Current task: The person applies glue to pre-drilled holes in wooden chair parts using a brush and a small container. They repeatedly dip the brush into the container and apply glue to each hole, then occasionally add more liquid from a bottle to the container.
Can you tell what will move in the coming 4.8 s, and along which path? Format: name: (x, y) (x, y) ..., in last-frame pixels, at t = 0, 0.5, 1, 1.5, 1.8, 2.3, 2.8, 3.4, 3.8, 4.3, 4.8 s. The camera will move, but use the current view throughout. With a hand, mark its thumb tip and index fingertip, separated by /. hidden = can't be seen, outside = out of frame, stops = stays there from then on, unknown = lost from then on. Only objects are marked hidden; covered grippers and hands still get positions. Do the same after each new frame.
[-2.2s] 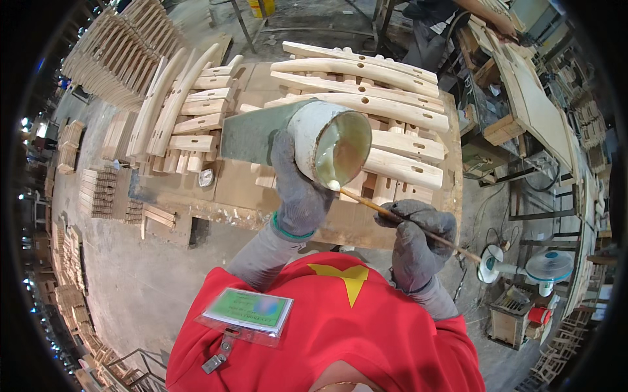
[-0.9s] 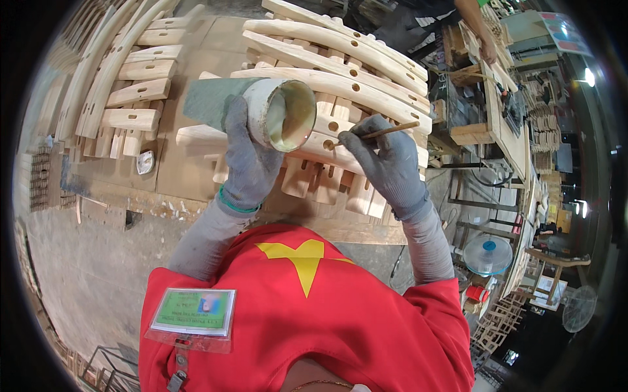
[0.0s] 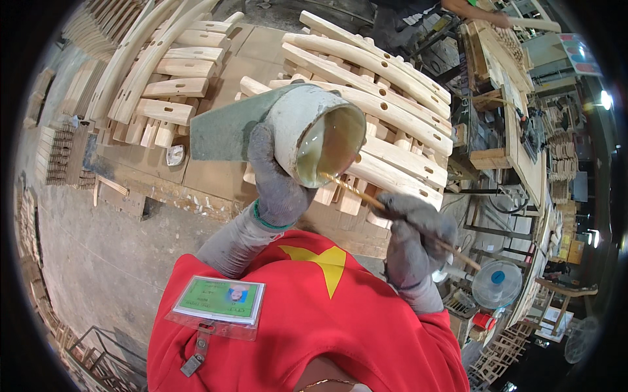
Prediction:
white glue cup with grey-green blade: (306, 135) (314, 114) (318, 112) (316, 112) (313, 108) (329, 135) (338, 131) (327, 116) (319, 102) (318, 101) hidden
thin glue brush: (402, 220) (415, 150) (404, 127) (399, 118) (428, 135) (428, 203) (413, 226) (430, 195) (470, 182) (468, 177) (465, 168)
left hand: (252, 131)/(297, 96) (273, 108)/(306, 87) (280, 103)/(310, 87) (279, 103)/(305, 88) (276, 98)/(303, 84) (277, 125)/(313, 90) (279, 123)/(324, 92) (293, 109)/(317, 91) (290, 91)/(310, 79) (289, 92)/(307, 80) unknown
right hand: (393, 229)/(406, 223) (428, 149)/(426, 150) (374, 131)/(384, 132) (374, 129)/(379, 128) (404, 137)/(406, 128) (396, 191)/(403, 179) (403, 228)/(426, 223) (444, 204)/(447, 198) (474, 178)/(469, 175) (462, 170)/(459, 170) (449, 163)/(450, 166)

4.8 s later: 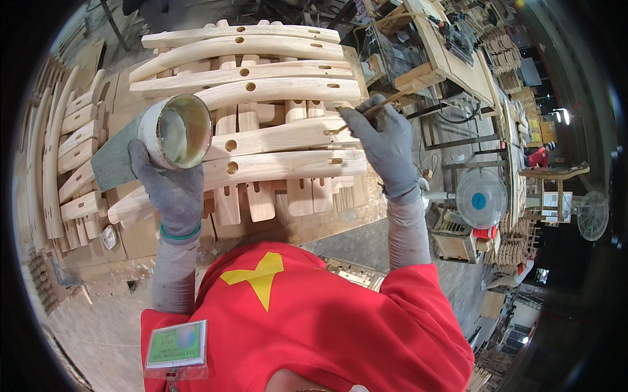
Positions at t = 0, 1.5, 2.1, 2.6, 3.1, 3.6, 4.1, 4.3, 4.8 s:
white glue cup with grey-green blade: hidden (176, 165) (177, 139) (176, 131) (176, 131) (179, 130) (144, 148) (100, 181) (85, 202)
thin glue brush: (373, 110) (296, 227) (402, 160) (401, 159) (375, 143) (381, 153) (317, 72) (262, 61) (260, 34)
tapered wooden chair leg: (244, 73) (244, 73) (244, 73) (244, 73) (244, 73) (244, 73) (244, 73) (239, 75) (243, 34)
curved wooden chair leg: (250, 88) (250, 88) (250, 88) (250, 88) (250, 88) (250, 88) (250, 89) (256, 94) (251, 49)
right hand: (349, 114)/(355, 115) (284, 239)/(296, 226) (403, 154)/(396, 150) (385, 149)/(384, 148) (352, 149)/(354, 147) (370, 153)/(372, 152) (304, 96)/(293, 71) (264, 98)/(248, 68) (258, 67)/(246, 37)

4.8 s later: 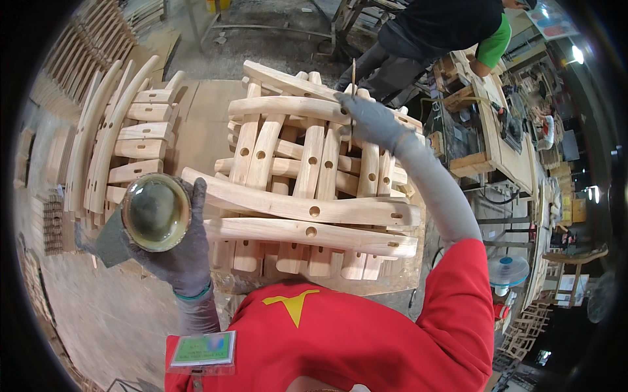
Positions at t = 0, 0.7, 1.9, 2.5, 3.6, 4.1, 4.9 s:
white glue cup with grey-green blade: (155, 213) (124, 229) (248, 245) (412, 307) (484, 347) (502, 331) (526, 307)
thin glue brush: (352, 103) (343, 150) (379, 309) (447, 363) (448, 377) (501, 333) hidden
tapered wooden chair leg: (314, 211) (320, 146) (317, 129) (317, 129) hidden hidden hidden
curved wooden chair leg: (311, 233) (321, 167) (316, 140) (316, 140) hidden hidden hidden
left hand: (125, 228)/(136, 184) (100, 246)/(105, 206) (212, 251)/(236, 213) (401, 308)/(425, 306) (486, 350)/(481, 346) (506, 330)/(500, 333) (528, 307)/(526, 301)
right hand: (345, 135)/(338, 101) (333, 189)/(322, 142) (358, 312)/(367, 305) (443, 366)/(444, 360) (445, 380)/(445, 378) (496, 340)/(496, 337) (506, 320)/(505, 319)

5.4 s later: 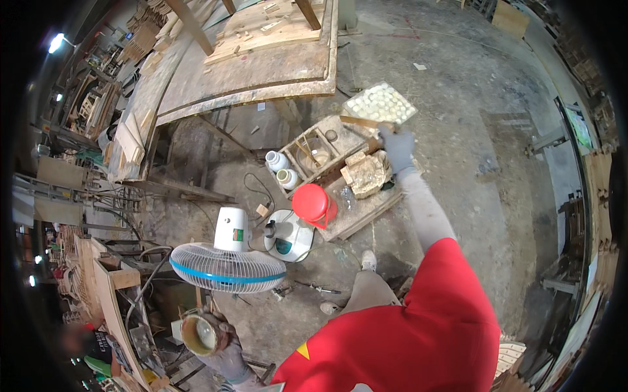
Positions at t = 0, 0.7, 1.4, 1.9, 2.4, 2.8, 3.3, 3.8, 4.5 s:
white glue cup with grey-green blade: (200, 333) (180, 359) (158, 372) (177, 355) (166, 346) (144, 373) (139, 391) outside outside
thin glue brush: hidden (159, 361) (148, 351) (140, 344) (118, 333) (109, 371) (110, 390) outside outside
flat wooden stirring stick: (371, 123) (227, 383) outside outside outside outside outside outside outside
left hand: (197, 337)/(191, 317) (168, 364)/(169, 339) (143, 382)/(135, 359) (145, 347)/(168, 330) (140, 349)/(136, 314) (133, 373)/(116, 356) outside/(109, 371) outside/(102, 375) outside/(102, 383)
right hand: (380, 124)/(384, 126) (244, 384)/(220, 388) outside outside outside outside outside outside outside

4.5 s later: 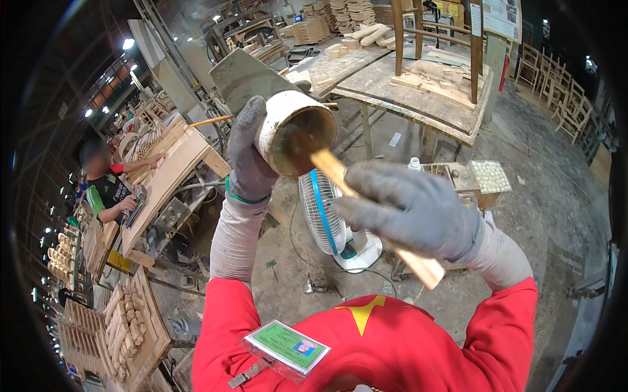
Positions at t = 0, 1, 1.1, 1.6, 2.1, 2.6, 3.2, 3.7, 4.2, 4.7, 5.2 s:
white glue cup with grey-green blade: (293, 130) (290, 148) (289, 150) (275, 156) (268, 160) (255, 170) (233, 183) (260, 198) (240, 270) (218, 327) (209, 385)
thin glue brush: (255, 115) (250, 124) (251, 127) (235, 140) (223, 139) (202, 173) (201, 219) (246, 249) (244, 323) (212, 331) (192, 335)
flat wooden stirring stick: (371, 211) (368, 221) (354, 228) (324, 239) (346, 211) (322, 222) (306, 242) (329, 206) (346, 209) (279, 288) (194, 348)
left hand: (245, 110)/(288, 93) (254, 132)/(273, 112) (240, 132)/(276, 111) (227, 146)/(261, 121) (252, 164)/(239, 135) (201, 181)/(231, 140) (200, 191)/(220, 167) (237, 209)/(243, 185) (226, 285)/(218, 264) (236, 318)/(211, 309) (197, 388)/(203, 371)
right hand: (370, 212)/(341, 202) (370, 238)/(339, 222) (360, 244)/(334, 225) (338, 265)/(321, 242) (350, 219)/(331, 200) (325, 254)/(309, 236) (317, 265)/(301, 257) (336, 231)/(326, 212) (363, 198)/(348, 197) (272, 284)/(266, 280) (190, 342)/(188, 340)

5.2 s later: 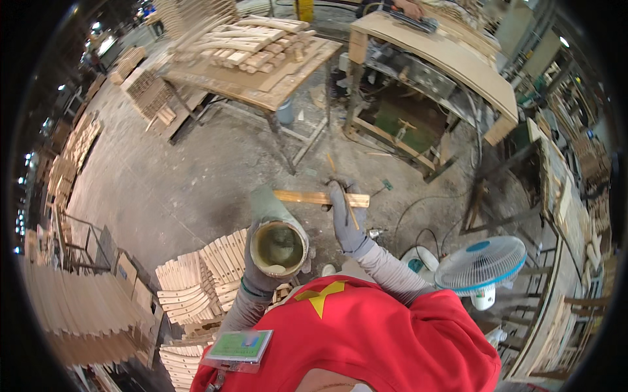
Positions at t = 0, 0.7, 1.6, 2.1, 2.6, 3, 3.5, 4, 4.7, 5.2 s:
white glue cup with grey-green blade: (279, 245) (207, 147) (148, 99) (156, 72) (187, 35) (207, 28) (206, 35) (203, 35) stops
thin glue brush: (342, 192) (230, 118) (243, 39) (244, 40) (222, 47) (251, 29) (254, 29) (257, 37) (253, 40) (252, 43)
flat wooden stirring stick: (322, 198) (195, 145) (143, 99) (150, 71) (179, 36) (196, 25) (196, 31) (193, 31) stops
curved wooden chair leg: hidden (221, 28) (226, 40) stops
left hand: (264, 230)/(293, 222) (232, 146)/(200, 133) (145, 95)/(151, 94) (151, 69)/(164, 65) (192, 37)/(190, 31) (201, 22)/(212, 23) (201, 31)/(211, 30) (204, 34)/(208, 30) stops
right hand: (330, 191)/(329, 183) (221, 123)/(219, 116) (231, 51)/(241, 38) (231, 51)/(243, 42) (218, 49)/(223, 41) (251, 25)/(261, 26) (254, 26)/(256, 31) (257, 38)/(260, 33) (252, 39)/(255, 39) (248, 47)/(251, 42)

